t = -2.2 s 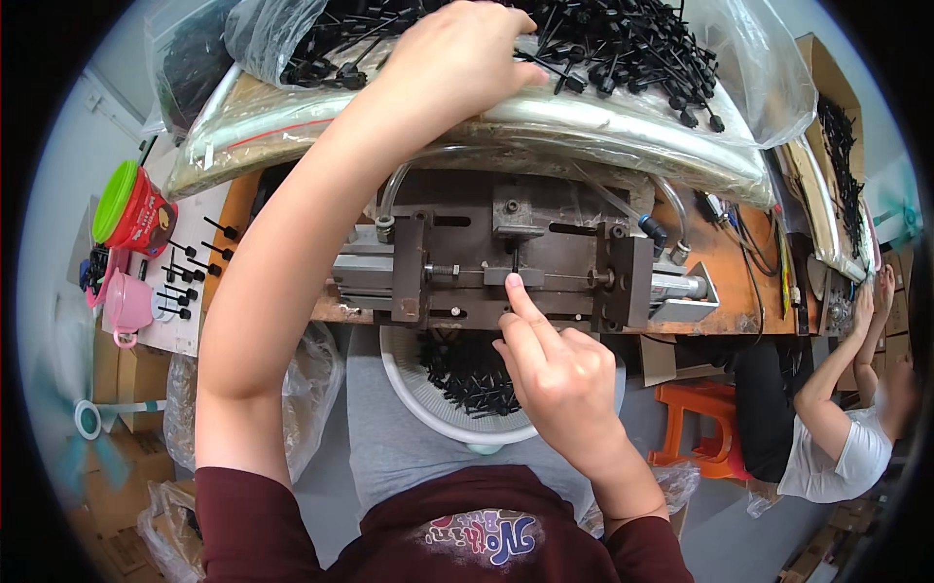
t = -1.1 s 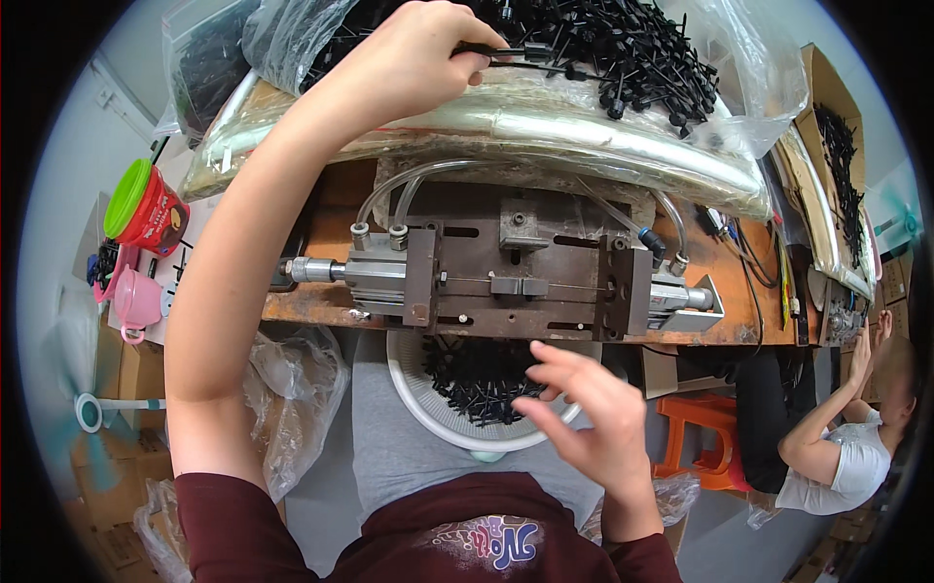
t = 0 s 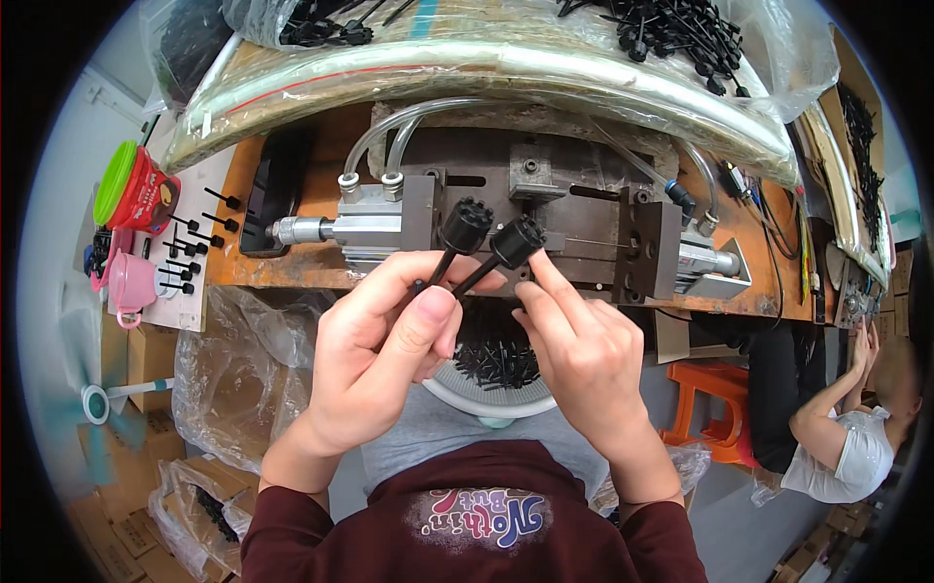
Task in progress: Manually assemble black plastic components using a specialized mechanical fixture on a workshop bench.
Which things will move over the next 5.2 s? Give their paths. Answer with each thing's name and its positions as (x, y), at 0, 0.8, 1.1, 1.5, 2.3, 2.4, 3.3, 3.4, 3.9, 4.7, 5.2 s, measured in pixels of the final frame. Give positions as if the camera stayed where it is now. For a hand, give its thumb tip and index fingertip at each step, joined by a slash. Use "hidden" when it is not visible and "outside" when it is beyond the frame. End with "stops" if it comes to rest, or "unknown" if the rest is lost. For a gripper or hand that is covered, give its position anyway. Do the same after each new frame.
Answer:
bunch of black plastic stems: (467, 255) (510, 347) (460, 307) (483, 358) hidden hidden hidden hidden hidden hidden hidden
black plastic applicator stem: hidden (552, 405) (533, 247) (532, 239) hidden hidden hidden hidden hidden hidden hidden
black plastic applicator stem: hidden hidden hidden hidden hidden hidden (498, 345) (553, 295) (533, 239) hidden hidden
left hand: (437, 297)/(473, 266) (468, 345)/(485, 317) (431, 328)/(451, 300) (456, 351)/(468, 331) (389, 356)/(432, 307) (371, 347)/(425, 293) (469, 281)/(534, 257) (459, 298)/(490, 234) (468, 356)/(483, 297) (475, 378)/(488, 334) (472, 384)/(483, 340)
right hand: (539, 323)/(538, 298) (582, 451)/(579, 396) (533, 333)/(537, 309) (532, 319)/(534, 294) (527, 327)/(535, 305) (526, 320)/(532, 296) (518, 411)/(503, 382) (552, 367)/(546, 345) (546, 320)/(537, 298) (645, 31)/(619, 8) outside

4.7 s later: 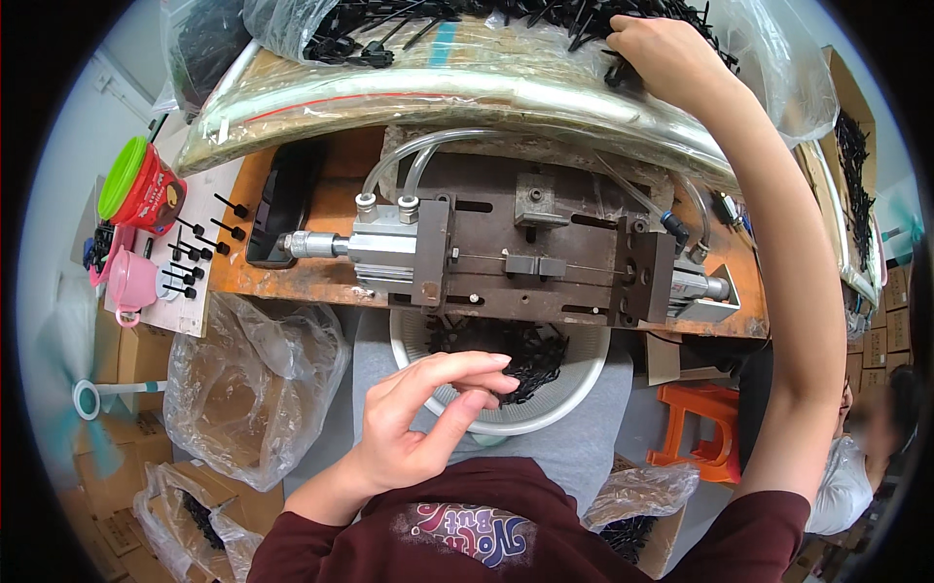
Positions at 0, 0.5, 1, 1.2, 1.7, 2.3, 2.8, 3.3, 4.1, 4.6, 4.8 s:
bunch of black plastic stems: hidden hidden (701, 19) (694, 36) (574, 313) (495, 334) (520, 376) (511, 361) (414, 337) (408, 324) (407, 321)
black plastic applicator stem: hidden hidden hidden hidden hidden hidden (547, 409) (529, 394) (536, 279) (535, 276) (525, 291)
left hand: (478, 394)/(493, 353) (475, 400)/(487, 359) (486, 400)/(494, 359) (487, 350)/(486, 280) (536, 361)/(541, 277) (492, 330)/(529, 325) (511, 325)/(545, 305) (522, 343)/(546, 321) (427, 336)/(453, 297) (417, 321)/(448, 288) (423, 322)/(450, 284)
right hand: (647, 65)/(623, 41) outside (672, 3)/(661, 6) (704, 27)/(679, 18) (582, 310)/(562, 290) (607, 332)/(608, 302) (550, 405)/(529, 328) (503, 437)/(518, 354) (531, 348)/(533, 321) (533, 338)/(534, 310) (504, 428)/(507, 367)

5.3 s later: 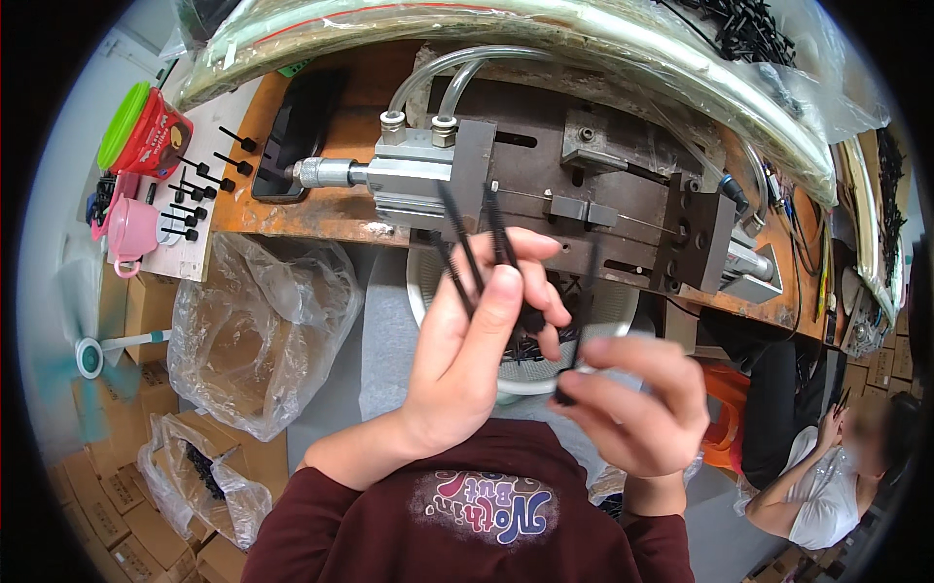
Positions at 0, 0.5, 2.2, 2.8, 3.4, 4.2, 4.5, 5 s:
bunch of black plastic stems: (482, 265) (460, 286) (459, 286) (470, 283) hidden hidden hidden hidden
black plastic applicator stem: (579, 328) (585, 218) hidden hidden hidden hidden hidden hidden
black plastic applicator stem: hidden hidden (575, 273) (583, 216) hidden hidden hidden hidden
black plastic applicator stem: hidden hidden hidden hidden (510, 282) (573, 311) hidden hidden
left hand: (506, 275)/(546, 248) (496, 286)/(525, 287) (503, 283)/(543, 250) (352, 225)/(539, 254) (535, 349)/(532, 230) (523, 402)/(546, 372) (509, 421)/(518, 403) (303, 349)/(255, 318)
right hand: (567, 391)/(573, 361) (584, 304)/(582, 270) (562, 351)/(571, 320) (569, 297)/(576, 275) (576, 318)/(586, 289) (607, 283)/(578, 272) (652, 227)/(618, 219) unknown

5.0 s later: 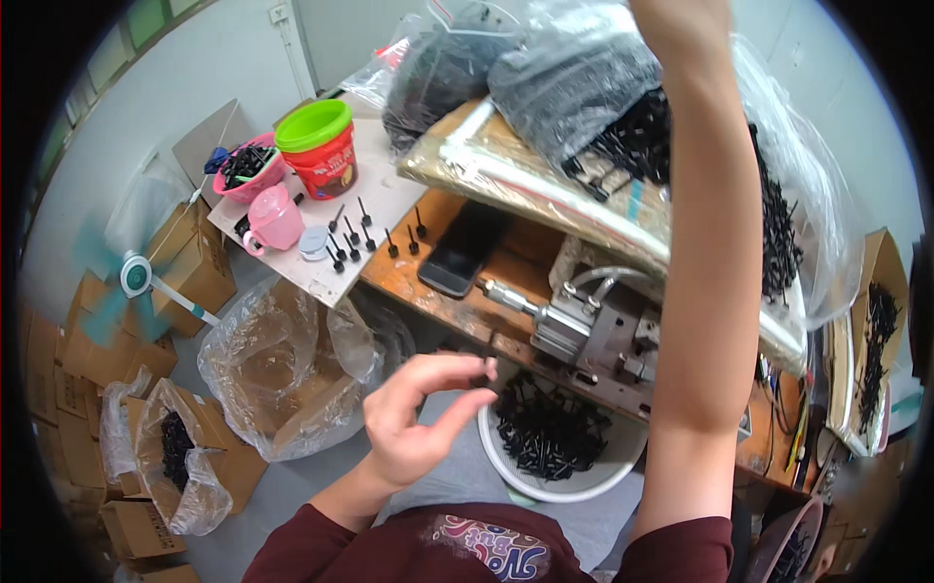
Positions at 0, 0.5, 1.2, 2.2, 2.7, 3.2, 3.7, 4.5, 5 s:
left hand: (492, 394)/(485, 363) (396, 273)/(390, 263) (396, 252)/(385, 240) (514, 414)/(527, 384) (689, 568)/(682, 534) outside (582, 297)/(600, 281) (619, 430)/(639, 405) (609, 420)/(625, 404)
right hand: outside (646, 335)/(648, 313) (774, 332)/(776, 318) (698, 239)/(705, 225) (682, 239)/(676, 222) (690, 218)/(686, 206) (727, 159)/(725, 153) (680, 387)/(702, 364) (692, 419)/(705, 410)

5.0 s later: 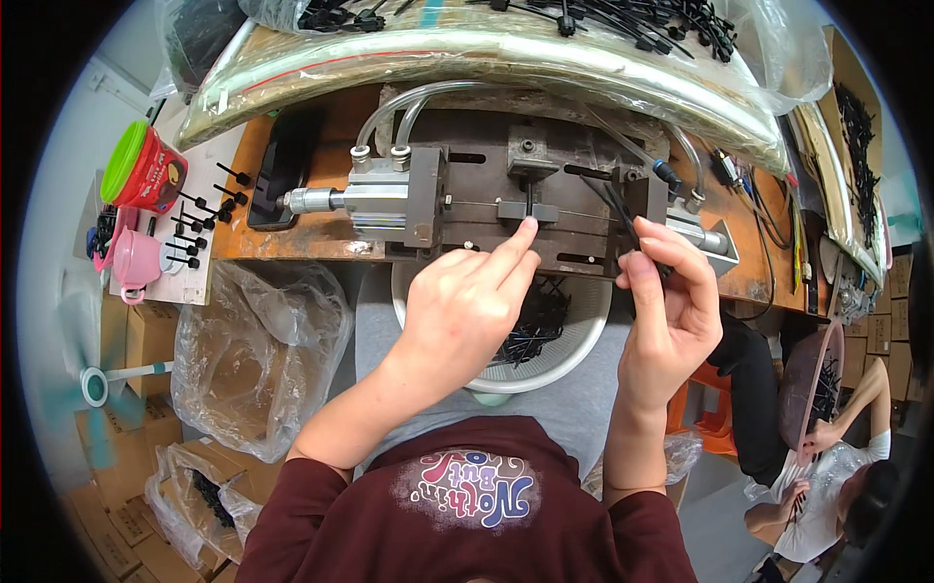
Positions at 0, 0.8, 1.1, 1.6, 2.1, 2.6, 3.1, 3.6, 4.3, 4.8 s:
bunch of black plastic stems: (620, 219) (607, 246) (528, 258) hidden hidden hidden hidden hidden hidden hidden
black plastic applicator stem: hidden hidden hidden (445, 363) (439, 348) (532, 286) (529, 215) (523, 233) hidden hidden
left hand: (516, 291)/(525, 264) (528, 297)/(538, 258) (509, 268)/(555, 271) (425, 268)/(477, 283) (367, 230)/(445, 239) (420, 258)/(458, 201) (463, 337)/(459, 250) (472, 349)/(459, 274) (481, 359)/(476, 291) (486, 359)/(476, 289)
right hand: (628, 261)/(644, 242) (603, 290)/(623, 275) (528, 322)/(532, 297) (530, 297)/(532, 276) (529, 294)/(533, 268) (515, 361)/(521, 332) (530, 285)/(530, 262) (630, 28)/outside (616, 32)/(617, 13) (594, 19)/outside

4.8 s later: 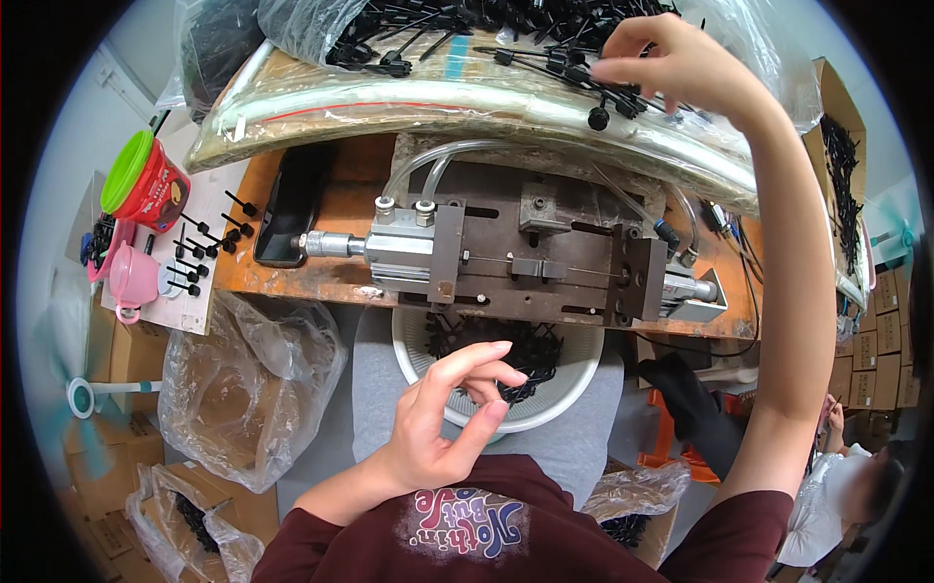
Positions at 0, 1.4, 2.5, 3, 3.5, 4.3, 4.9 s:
bunch of black plastic stems: hidden (692, 20) (727, 122) (697, 288) (653, 383) (590, 383) (605, 344)
black plastic applicator stem: hidden hidden (569, 274) (538, 271) hidden hidden hidden
left hand: (502, 406)/(496, 342) (522, 418)/(532, 369) (557, 347)/(570, 317) (522, 335)/(528, 312) (494, 298)/(510, 278) (538, 457)/(570, 424) (541, 384)/(555, 344)
right hand: (610, 78)/(615, 55) (678, 15)/(674, 14) (740, 127)/(723, 110) (704, 277)/(705, 233) (653, 375)/(645, 373) (555, 380)/(554, 378) (591, 339)/(591, 314)

